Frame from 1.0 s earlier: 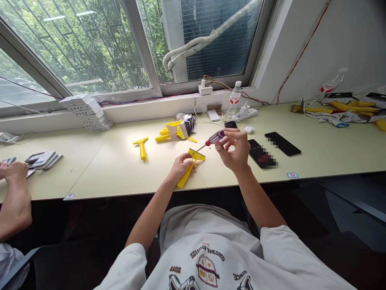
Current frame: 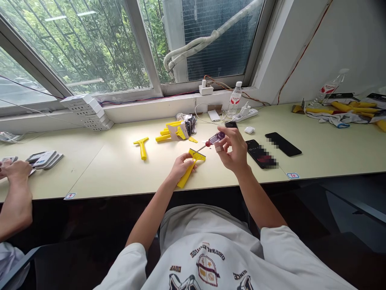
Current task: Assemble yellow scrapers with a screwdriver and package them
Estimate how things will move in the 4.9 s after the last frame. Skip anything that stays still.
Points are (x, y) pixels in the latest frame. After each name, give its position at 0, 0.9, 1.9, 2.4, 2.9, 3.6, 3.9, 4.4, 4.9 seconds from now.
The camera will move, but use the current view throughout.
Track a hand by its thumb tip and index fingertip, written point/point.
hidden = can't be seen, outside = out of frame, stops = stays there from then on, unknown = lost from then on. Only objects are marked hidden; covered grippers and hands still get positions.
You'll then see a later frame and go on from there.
right hand: (215, 144)/(218, 131) (215, 145)/(215, 133) (219, 147)/(214, 136) (217, 146)/(214, 135) (214, 144)/(215, 130) (212, 140)/(219, 122) (204, 143)/(201, 141) (204, 141)/(204, 148) (215, 149)/(216, 151)

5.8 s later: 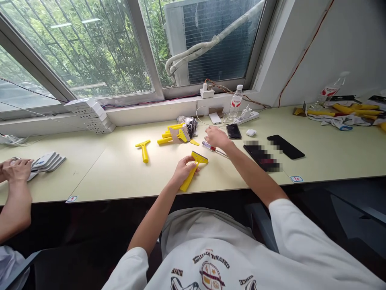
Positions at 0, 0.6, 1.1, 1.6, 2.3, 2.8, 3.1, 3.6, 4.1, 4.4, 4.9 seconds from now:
yellow scraper: (194, 168) (193, 170) (193, 169) (193, 168) (169, 150) (182, 150) (182, 149) (188, 150) (199, 157) (201, 160) (198, 156)
cardboard packaging card: (217, 112) (217, 112) (217, 115) (218, 136) (197, 151) (196, 157) (196, 160) (197, 158) (202, 160) (203, 148) (204, 142)
left hand: (199, 164)/(198, 160) (198, 164)/(196, 160) (199, 164)/(197, 160) (198, 163)/(196, 158) (168, 147)/(166, 145) (184, 149)/(181, 145) (183, 150)/(179, 145) (190, 152)/(186, 147) (193, 153)/(186, 140) (190, 153)/(200, 151) (200, 159)/(200, 153)
right hand: (207, 137)/(207, 135) (197, 122)/(200, 121) (214, 113)/(213, 111) (226, 134)/(226, 134) (200, 155)/(200, 153) (198, 156)/(194, 152) (198, 159)/(194, 157) (201, 160)/(198, 155) (204, 157)/(202, 152) (208, 151)/(208, 147) (215, 148)/(213, 144)

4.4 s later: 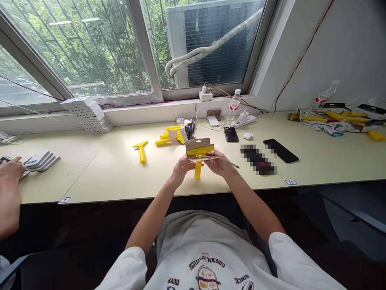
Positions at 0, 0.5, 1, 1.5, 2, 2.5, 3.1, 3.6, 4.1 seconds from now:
yellow scraper: (198, 162) (196, 158) (194, 156) (197, 156) (187, 152) (177, 145) (179, 144) (178, 144) (174, 141)
cardboard packaging card: (200, 150) (202, 144) (202, 142) (205, 146) (202, 149) (188, 140) (186, 140) (185, 139) (183, 139)
left hand: (188, 155)/(198, 153) (197, 161)/(197, 155) (196, 159)/(196, 156) (196, 162)/(197, 158) (177, 157)/(178, 151) (167, 149)/(168, 144) (181, 148)/(182, 139) (179, 145)/(180, 137) (171, 144)/(169, 138)
right hand: (206, 154)/(206, 149) (213, 150)/(210, 147) (214, 159)/(207, 144) (207, 149)/(211, 149) (205, 154)/(205, 152) (193, 149)/(191, 146) (193, 147)/(190, 145) (189, 145)/(188, 144) (187, 148)/(185, 145)

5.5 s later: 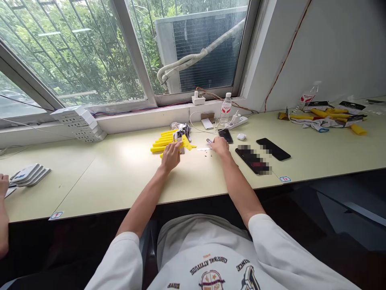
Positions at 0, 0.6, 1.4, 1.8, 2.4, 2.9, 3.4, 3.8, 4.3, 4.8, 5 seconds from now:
yellow scraper: (180, 145) (182, 153) (175, 159) (174, 158) (174, 158) (174, 159) stops
metal scraper blade: (203, 149) (203, 149) (196, 136) (195, 145) (189, 152) (188, 155) stops
left hand: (178, 150)/(183, 142) (184, 155)/(191, 150) (185, 155)/(181, 155) (182, 153)/(180, 154) (182, 153)/(181, 157) (187, 156)/(181, 158) (187, 157)/(181, 159) (187, 158)/(180, 159) (187, 158)/(180, 160) (186, 156)/(180, 161) (183, 154)/(180, 161)
right hand: (211, 145)/(212, 145) (210, 148)/(209, 148) (202, 136)/(202, 132) (194, 138)/(196, 135) (188, 150)/(190, 146) (186, 152)/(188, 149) (187, 152)/(188, 149) (196, 147)/(192, 146) (193, 152)/(193, 152) (196, 146)/(195, 148) (200, 140)/(197, 142)

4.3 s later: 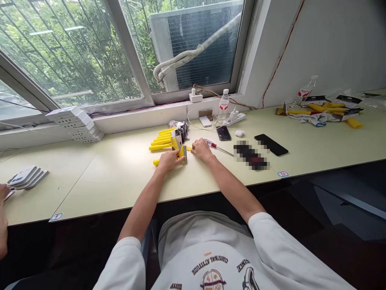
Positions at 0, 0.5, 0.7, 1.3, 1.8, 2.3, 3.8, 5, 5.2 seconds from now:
small yellow clamp plate: (189, 148) (190, 144) (192, 137) (185, 154) (184, 156) (183, 155) (183, 156) (183, 153) (183, 151)
right hand: (192, 150)/(191, 150) (194, 144)/(193, 146) (198, 138)/(195, 139) (186, 149)/(188, 145) (183, 151)/(188, 148) (183, 151)/(185, 151) (185, 152)/(186, 152) (183, 157)/(184, 153) (185, 155)/(184, 152)

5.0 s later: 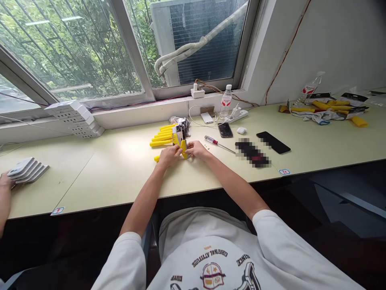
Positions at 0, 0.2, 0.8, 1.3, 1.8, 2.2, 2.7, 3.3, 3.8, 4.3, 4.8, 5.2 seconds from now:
yellow scraper: (173, 154) (174, 152) (186, 160) (181, 162) (181, 162) (183, 163) (184, 165) (185, 166) (186, 160) (185, 162) (186, 157) (186, 161)
metal scraper blade: (186, 149) (187, 147) (191, 144) (190, 147) (192, 148) (194, 150) hidden hidden (200, 155) (198, 157) (193, 151) (188, 145)
small yellow clamp plate: (184, 149) (184, 147) (190, 147) (188, 150) (190, 151) (192, 152) (194, 157) (196, 159) (197, 156) (195, 158) (191, 152) (188, 149)
left hand: (181, 150)/(180, 153) (182, 148)/(181, 152) (187, 149)/(190, 150) (188, 149)/(188, 151) (191, 151)/(192, 153) (193, 154)/(193, 156) (195, 155)/(193, 161) (196, 160)/(197, 164) (190, 164)/(191, 151) (187, 164)/(193, 154) (188, 159)/(191, 152) (190, 159)/(186, 158)
right hand: (185, 153)/(185, 150) (186, 152)/(186, 149) (192, 147)/(189, 146) (197, 139)/(197, 139) (208, 146)/(207, 146) (202, 145)/(203, 147) (192, 152)/(191, 152) (190, 156)/(192, 153) (191, 151)/(195, 150) (200, 140)/(199, 146) (205, 151)/(205, 151) (202, 144)/(201, 147)

